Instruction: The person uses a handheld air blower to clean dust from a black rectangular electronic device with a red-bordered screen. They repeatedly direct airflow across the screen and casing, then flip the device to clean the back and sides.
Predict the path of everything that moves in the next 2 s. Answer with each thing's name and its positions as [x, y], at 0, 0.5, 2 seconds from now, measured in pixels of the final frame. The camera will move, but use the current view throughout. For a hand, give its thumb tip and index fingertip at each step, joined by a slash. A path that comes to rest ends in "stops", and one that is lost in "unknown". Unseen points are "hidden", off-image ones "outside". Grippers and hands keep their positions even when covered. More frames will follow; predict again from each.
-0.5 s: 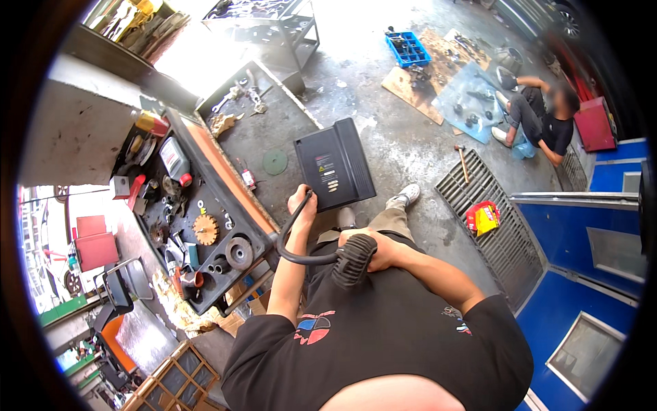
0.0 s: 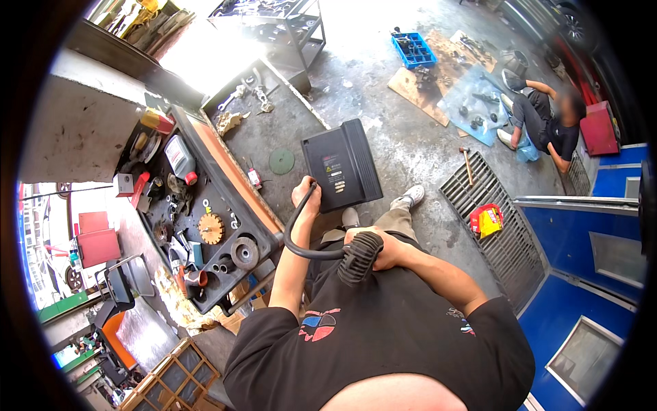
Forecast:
black handheld air blower with curved hose: [359, 258] [359, 249] [352, 234]
left hand: [315, 183]/[314, 181] [313, 173]/[312, 171] [305, 150]/[305, 146]
right hand: [355, 262]/[353, 251] [356, 259]/[351, 246] [350, 245]/[341, 236]

